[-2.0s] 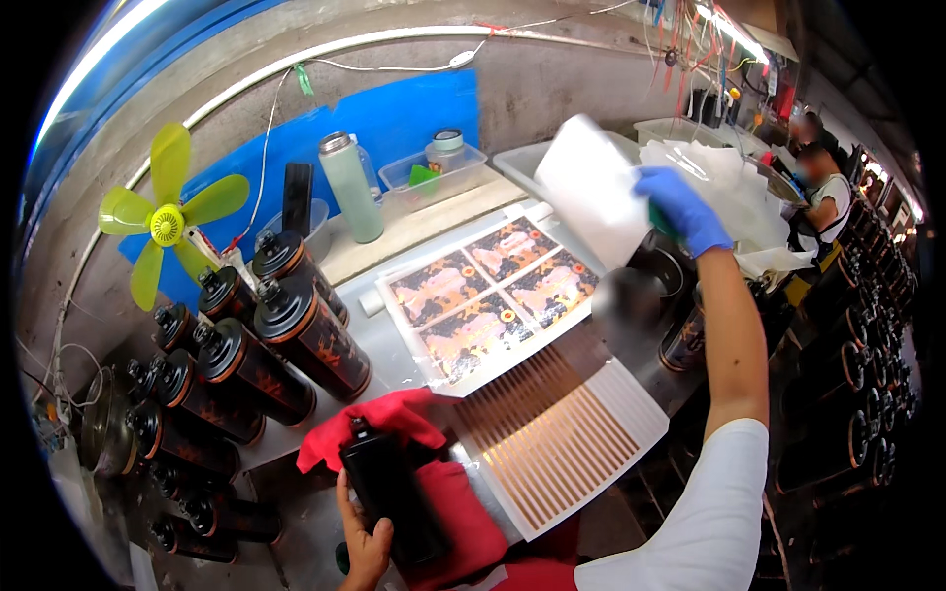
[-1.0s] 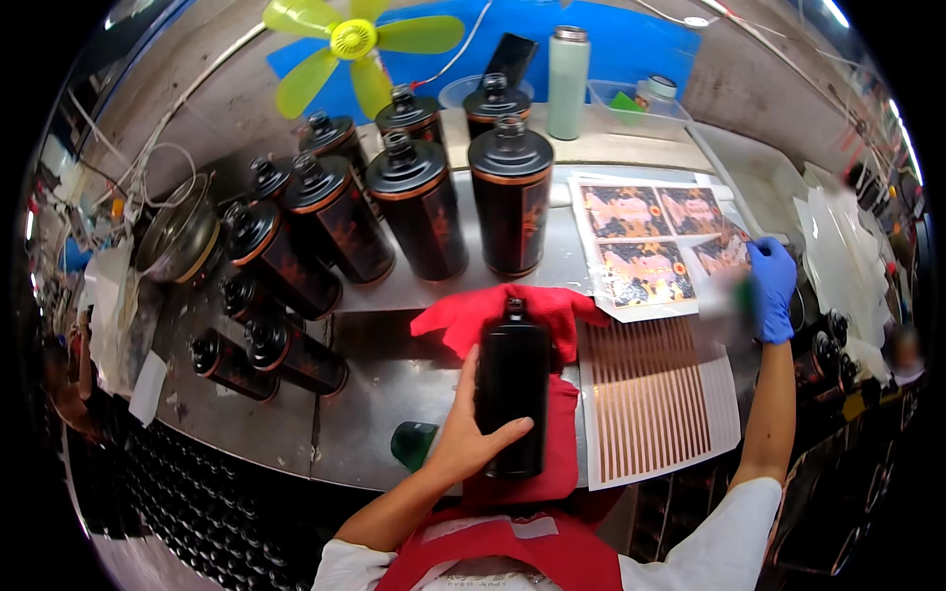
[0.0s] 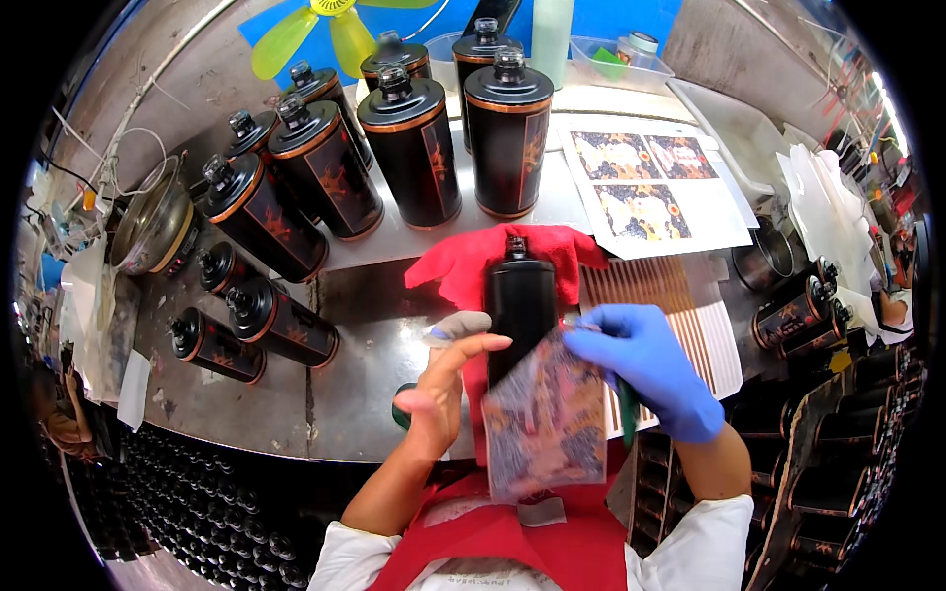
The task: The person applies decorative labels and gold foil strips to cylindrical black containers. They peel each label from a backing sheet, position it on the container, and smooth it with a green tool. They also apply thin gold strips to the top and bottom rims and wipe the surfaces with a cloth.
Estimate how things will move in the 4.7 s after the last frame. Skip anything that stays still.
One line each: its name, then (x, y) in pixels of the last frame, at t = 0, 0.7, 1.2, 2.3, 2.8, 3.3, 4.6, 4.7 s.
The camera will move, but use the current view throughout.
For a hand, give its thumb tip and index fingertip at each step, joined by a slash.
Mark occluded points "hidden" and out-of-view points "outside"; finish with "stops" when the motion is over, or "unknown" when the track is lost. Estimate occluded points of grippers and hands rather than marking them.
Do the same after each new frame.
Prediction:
ornate decorative label: (545, 417) (525, 353) stops
green squeegee: (627, 409) (588, 351) (580, 349) (590, 389) (598, 416) (590, 418) (577, 354) (586, 354)
left hand: (406, 401)/(502, 340) (494, 293)/(487, 298) (465, 282)/(459, 276) (504, 350)/(489, 291) (541, 329)/(541, 266) (540, 314)/(549, 267) (506, 323)/(467, 275) (503, 320)/(467, 273)
right hand: (573, 341)/(569, 344) (551, 290)/(552, 295) (555, 287)/(557, 283) (558, 334)/(559, 308) (563, 363)/(566, 366) (560, 364)/(564, 368) (552, 287)/(554, 297) (558, 286)/(557, 299)

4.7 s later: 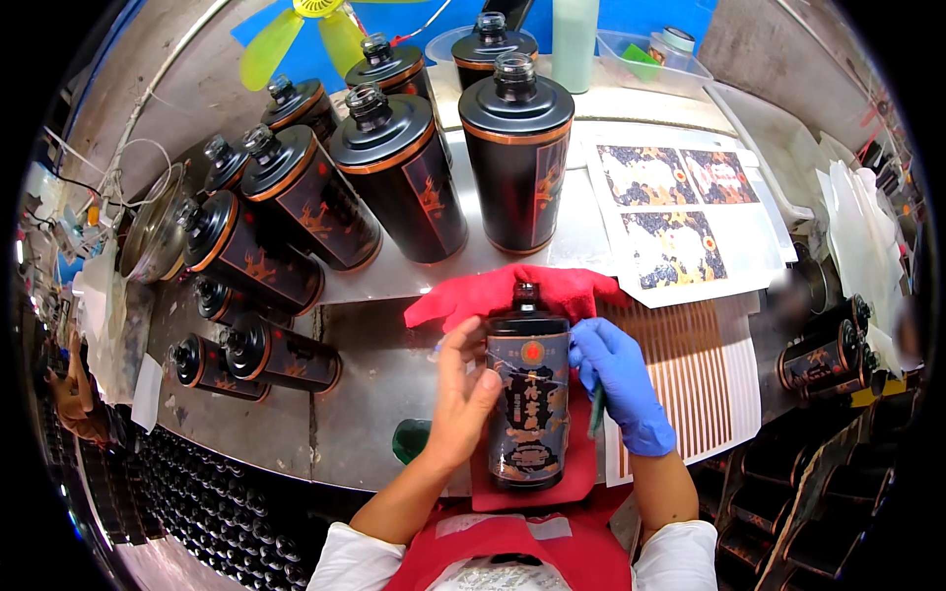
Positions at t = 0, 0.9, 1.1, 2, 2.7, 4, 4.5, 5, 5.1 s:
green squeegee: (597, 408) (588, 366) (594, 384) hidden (587, 401) (583, 417) (589, 413) (602, 414) (586, 422)
left hand: (506, 373)/(471, 315) (502, 369)/(484, 325) (499, 373)/(484, 325) (516, 372)/(524, 336) (505, 351)/(493, 349) (533, 362)/(524, 344) (540, 363)/(517, 317) (516, 358)/(469, 300) (520, 357)/(476, 313)
right hand: (573, 332)/(571, 343) (583, 335)/(586, 324) (572, 338)/(572, 334) (546, 384)/(546, 371) (563, 344)/(569, 341) (569, 366)/(581, 354) (573, 353)/(579, 347) (589, 342)/(591, 316) (569, 355)/(578, 319)

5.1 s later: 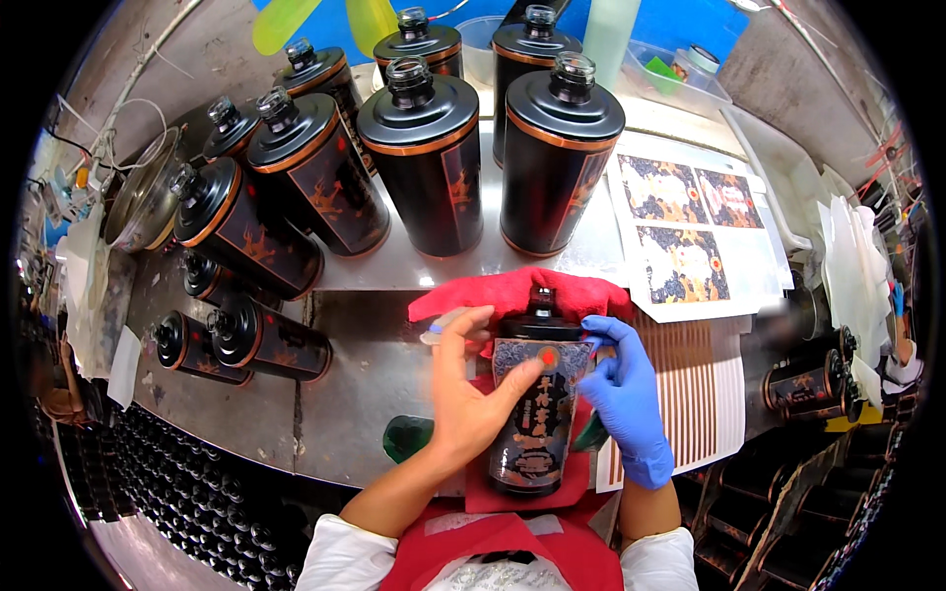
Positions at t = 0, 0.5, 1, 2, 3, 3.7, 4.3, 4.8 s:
green squeegee: (591, 431) (591, 421) (589, 419) (585, 416) (597, 486) (585, 430) (621, 403) (534, 395)
left hand: (531, 363)/(489, 314) (535, 379)/(490, 314) (562, 449)/(559, 376) (490, 344)/(487, 323) (518, 435)/(519, 364) (542, 476)/(502, 360) (473, 420)/(439, 351) (417, 439)/(403, 418)
right hand: (579, 364)/(590, 327) (570, 364)/(585, 322) (555, 448)/(569, 392) (584, 337)/(557, 345) (550, 459)/(547, 401) (566, 354)/(550, 342) (662, 336)/(597, 355) (549, 401)/(541, 378)

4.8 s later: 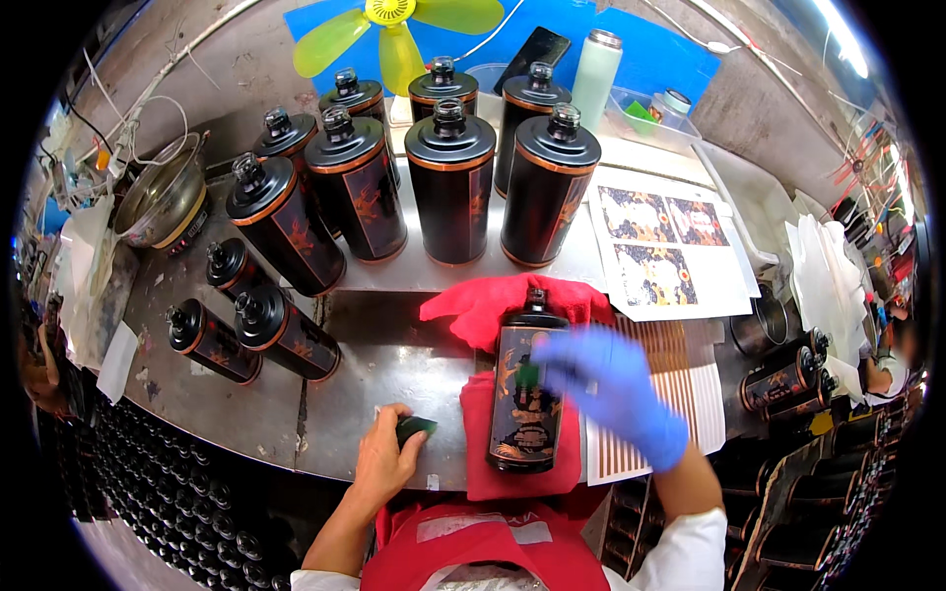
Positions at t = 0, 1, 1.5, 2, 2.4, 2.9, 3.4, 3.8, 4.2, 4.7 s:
ornate decorative label: (528, 396) (528, 396) (528, 396) (528, 396) (528, 396) (528, 396) (528, 396) (521, 394) (537, 393) (548, 394)
green squeegee: (535, 371) (579, 380) (570, 399) (576, 405) (582, 411) (583, 377) (578, 366) (545, 478) (528, 446) (516, 497)
green squeegee: (415, 430) (492, 367) (498, 400) (466, 407) (487, 416) (459, 408) (435, 427) stops
left hand: (421, 434)/(408, 413) (486, 348)/(476, 337) (503, 384)/(490, 371) (464, 391)/(452, 380) (488, 403)/(476, 386) (460, 396)/(448, 384) (440, 422)/(425, 389) (481, 454)/(477, 410) (496, 459)/(486, 426) (519, 469)/(482, 429)
right hand: (548, 377)/(541, 355) (586, 367)/(590, 346) (575, 393)/(591, 365) (585, 394)/(591, 373) (588, 407)/(604, 381) (585, 373)/(605, 350) (582, 372)/(582, 351) (558, 488)/(567, 480) (544, 464)/(540, 455) (534, 509)/(523, 504)

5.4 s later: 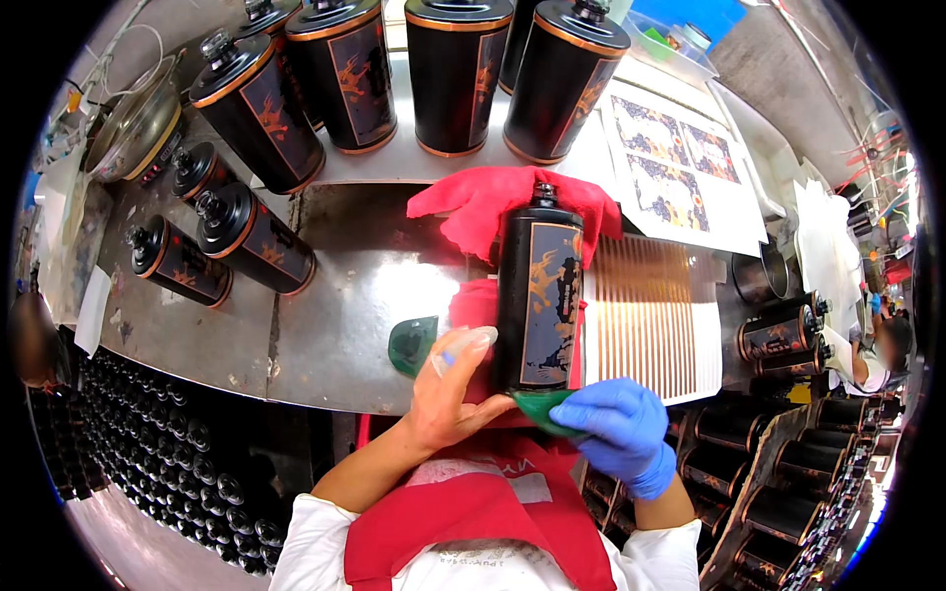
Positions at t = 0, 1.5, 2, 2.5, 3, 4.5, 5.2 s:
green squeegee: (544, 409) hidden (701, 450) (776, 415) (735, 332) (722, 327) (690, 314)
thin gold foil strip: hidden (687, 349) (713, 358) (716, 345) (617, 246) (617, 249) (584, 250)
left hand: (517, 394)/(484, 340) (509, 376)/(484, 298) (518, 406)/(490, 316) (676, 362)/(650, 363) (491, 236)/(518, 208) (528, 220)/(487, 175) (516, 253)/(489, 193)
right hand: (565, 425)/(562, 408) (696, 389)/(687, 397) (719, 402)/(716, 404) (766, 346)/(771, 349) (719, 263)/(721, 271) (713, 267)/(713, 275) (682, 257)/(680, 264)

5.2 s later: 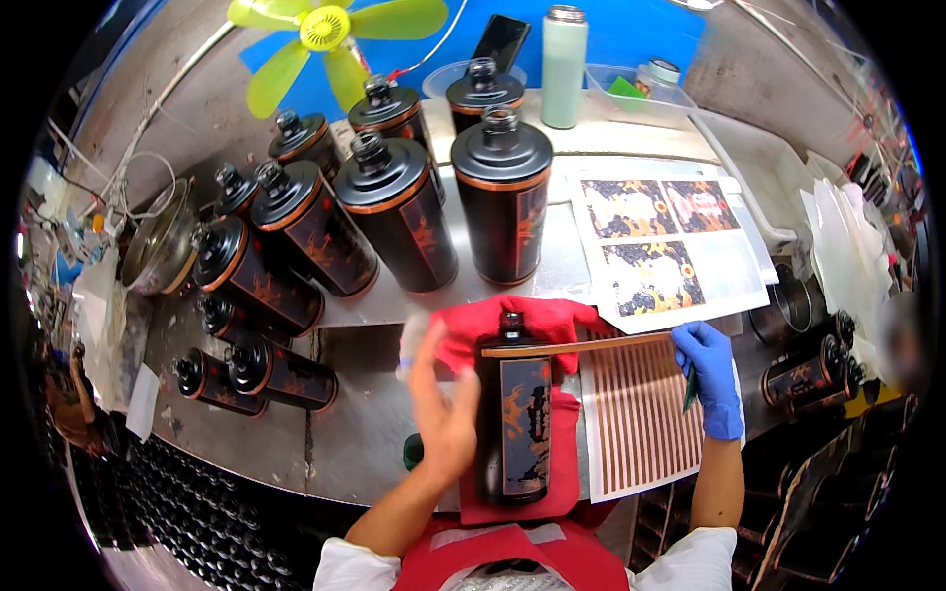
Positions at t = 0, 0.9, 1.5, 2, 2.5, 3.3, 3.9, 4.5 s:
ornate decorative label: (526, 426) (475, 409) hidden hidden hidden (537, 424) stops
green squeegee: (690, 389) (631, 412) (588, 422) (568, 428) (578, 418) (591, 417) (615, 419) (605, 416)
thin gold foil strip: (576, 346) (538, 351) (512, 355) (503, 355) (509, 355) stops
left hand: (483, 386)/(452, 336) (525, 502)/(507, 447) (526, 514)/(500, 444) (545, 503)/(532, 442) (548, 505)/(533, 445) (506, 505)/(470, 429) (504, 350)/(459, 290) (508, 348)/(458, 284)
right hand: (676, 333)/(676, 339) (609, 349)/(611, 355) (558, 352)/(559, 359) (533, 352)/(534, 357) (546, 349)/(547, 353) (566, 344)/(569, 355) (620, 370)/(595, 398) (608, 370)/(588, 393)

